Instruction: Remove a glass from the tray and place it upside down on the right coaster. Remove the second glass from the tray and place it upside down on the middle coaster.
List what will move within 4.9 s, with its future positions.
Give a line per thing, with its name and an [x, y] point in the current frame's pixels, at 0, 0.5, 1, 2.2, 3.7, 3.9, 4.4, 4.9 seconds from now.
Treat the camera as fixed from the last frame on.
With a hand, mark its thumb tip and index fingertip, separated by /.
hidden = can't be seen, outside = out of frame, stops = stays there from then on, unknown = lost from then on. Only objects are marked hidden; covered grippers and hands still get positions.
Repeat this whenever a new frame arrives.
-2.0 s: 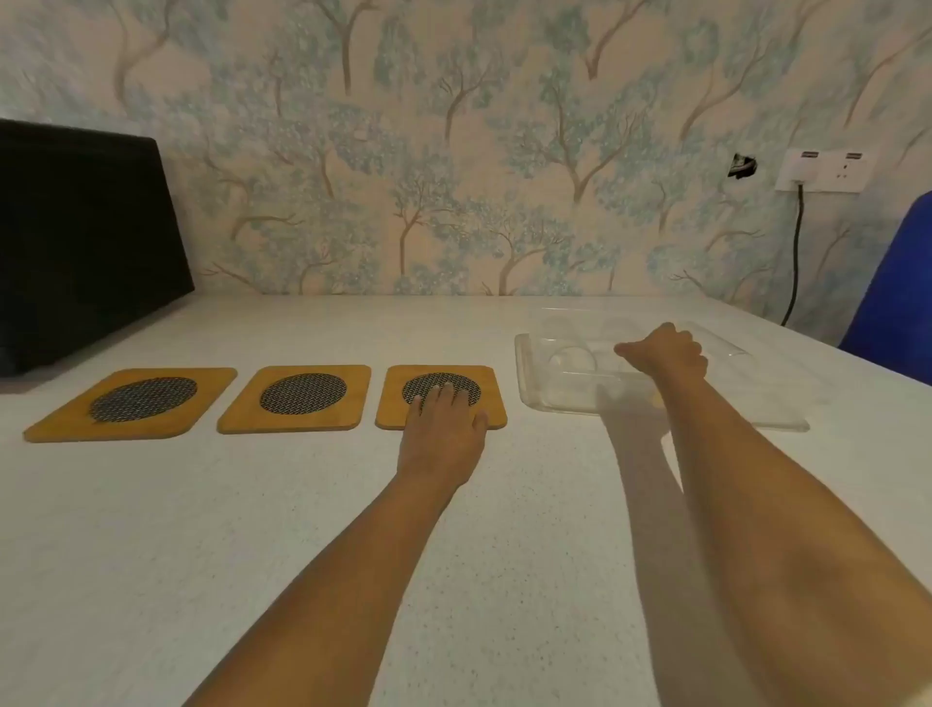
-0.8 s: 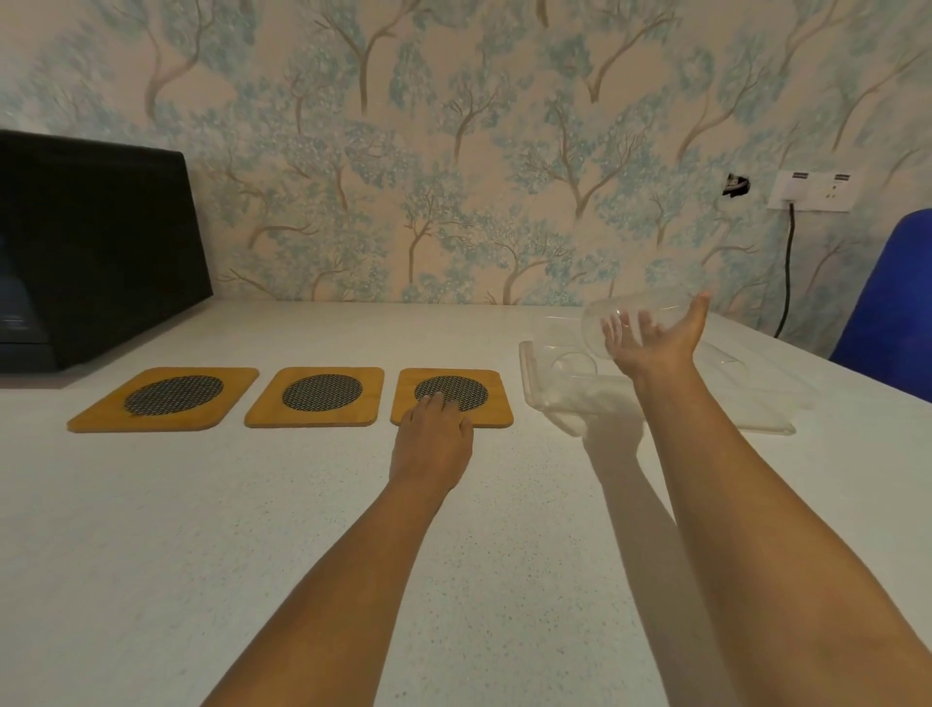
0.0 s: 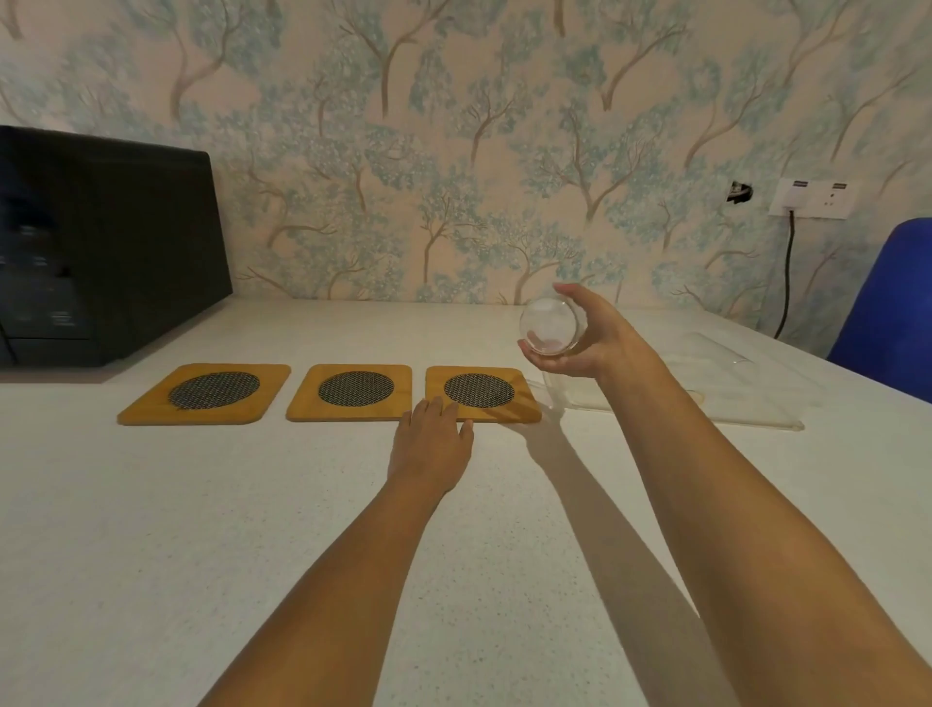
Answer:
clear drinking glass: [553, 324] [507, 312] [496, 328] [484, 347] [482, 351] stops
left hand: [466, 419]/[453, 400] [468, 418]/[455, 398] [468, 416]/[453, 394] [472, 417]/[449, 389] [470, 415]/[450, 390] [467, 412]/[460, 401] [559, 429]/[554, 397] [651, 438]/[617, 414]
right hand: [545, 284]/[539, 314] [501, 290]/[551, 257] [475, 289]/[518, 283] [457, 320]/[500, 303] [467, 324]/[511, 298] [494, 334]/[523, 299] [662, 349]/[675, 325] [728, 357]/[759, 345]

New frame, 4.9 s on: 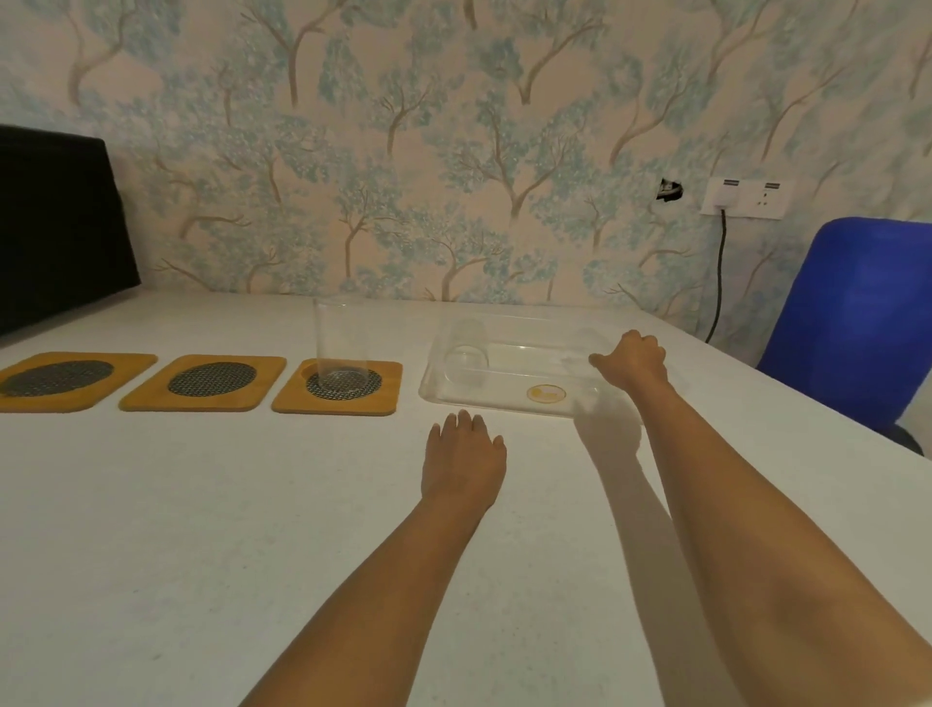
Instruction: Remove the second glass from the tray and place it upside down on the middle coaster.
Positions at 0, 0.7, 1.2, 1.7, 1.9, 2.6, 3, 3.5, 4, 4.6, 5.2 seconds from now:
clear drinking glass: [612, 350] [599, 353] [610, 314] [543, 324] [476, 334] [343, 350] [293, 333] [252, 334] [227, 330] [220, 332] [220, 334]
left hand: [492, 432]/[473, 408] [496, 432]/[472, 409] [490, 435]/[473, 415] [422, 445]/[417, 424] [357, 448]/[353, 423] [258, 453]/[263, 424] [247, 417]/[218, 360] [270, 356]/[213, 320] [250, 332]/[194, 311] [242, 330]/[189, 310] [241, 332]/[190, 314]
right hand: [593, 352]/[631, 339] [592, 376]/[637, 341] [600, 285]/[653, 281] [589, 289]/[539, 321] [490, 287]/[482, 333] [309, 309]/[322, 348] [249, 325]/[305, 307] [215, 275]/[268, 277] [378, 385]/[402, 377] [381, 389]/[396, 402] [382, 390]/[397, 400]

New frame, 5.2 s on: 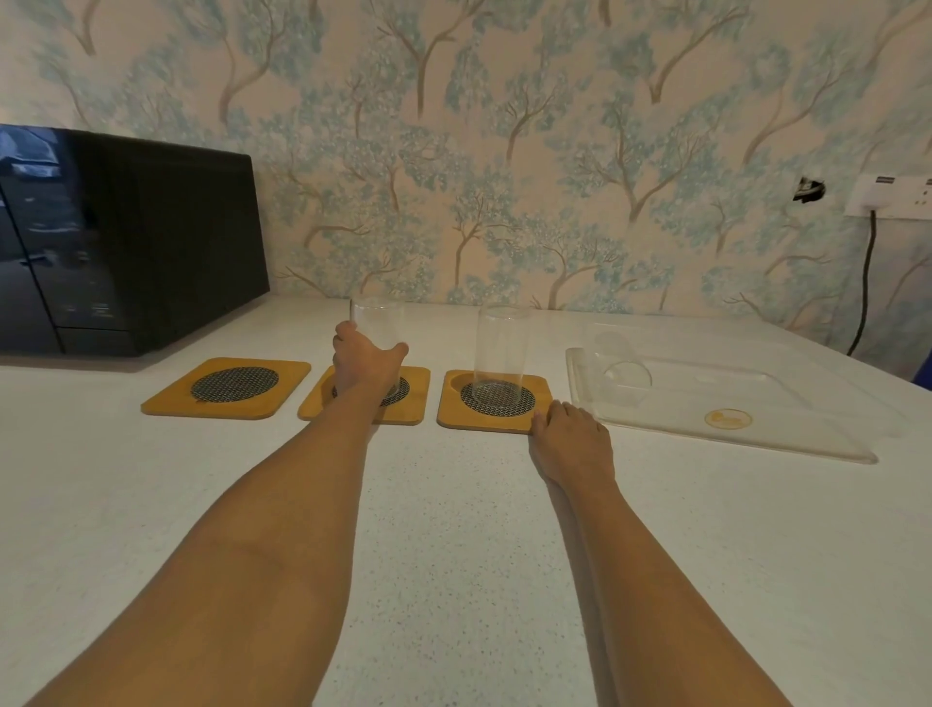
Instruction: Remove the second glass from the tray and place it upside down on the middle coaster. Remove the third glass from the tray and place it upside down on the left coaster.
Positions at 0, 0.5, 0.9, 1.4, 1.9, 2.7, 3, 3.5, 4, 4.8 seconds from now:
clear drinking glass: [620, 366] [620, 366] [620, 366] [620, 366] [620, 366] [620, 366] [613, 362] [622, 356] [645, 309] [561, 318]
left hand: [404, 344]/[352, 325] [410, 345]/[343, 322] [406, 350]/[344, 326] [407, 340]/[335, 322] [538, 332]/[519, 303] [575, 427]/[555, 399] [576, 427]/[557, 400] [576, 428]/[558, 401] [558, 434]/[542, 410] [433, 464]/[417, 431]
right hand: [546, 409]/[552, 418] [545, 408]/[552, 416] [544, 407]/[552, 415] [544, 407]/[552, 414] [585, 382]/[585, 369] [607, 344]/[640, 353] [603, 355]/[627, 365] [606, 347]/[640, 355] [634, 286]/[635, 315] [523, 299]/[534, 294]

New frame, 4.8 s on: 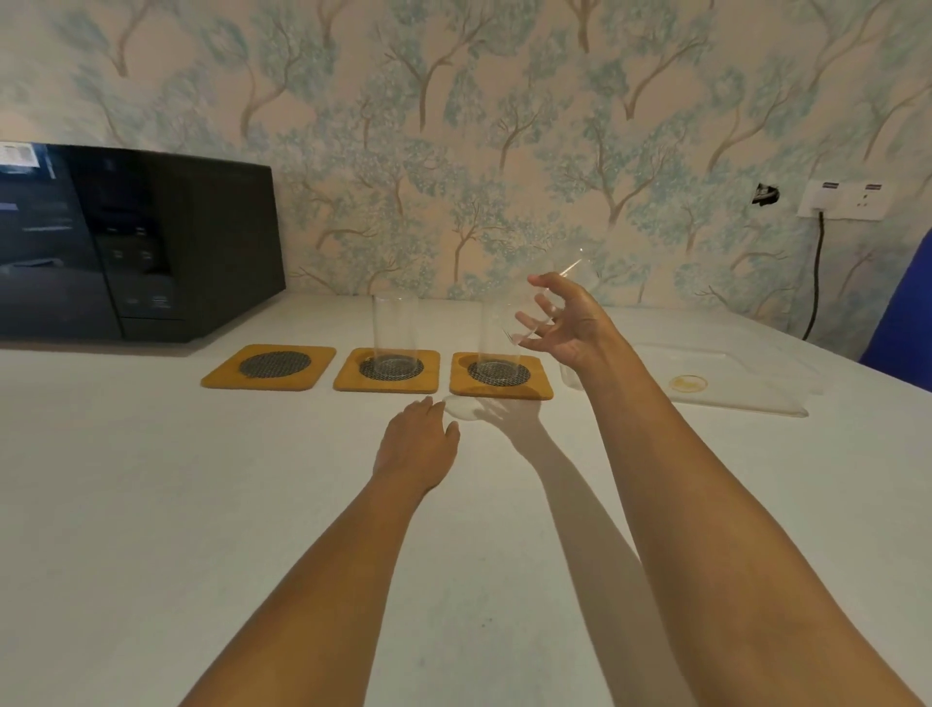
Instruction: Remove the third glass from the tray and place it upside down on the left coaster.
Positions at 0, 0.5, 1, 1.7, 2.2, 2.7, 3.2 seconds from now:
clear drinking glass: [553, 299] [435, 308] [347, 309] [292, 321] [277, 326] stops
left hand: [453, 418]/[438, 395] [341, 429]/[335, 406] [326, 413]/[319, 396] [317, 409]/[311, 384] [304, 409]/[311, 388] [280, 415]/[271, 391] [300, 394]/[303, 383]
right hand: [524, 284]/[531, 281] [412, 286]/[454, 285] [321, 282]/[380, 288] [263, 307]/[315, 295] [247, 314]/[297, 300] [239, 321]/[293, 298] [252, 336]/[296, 307]

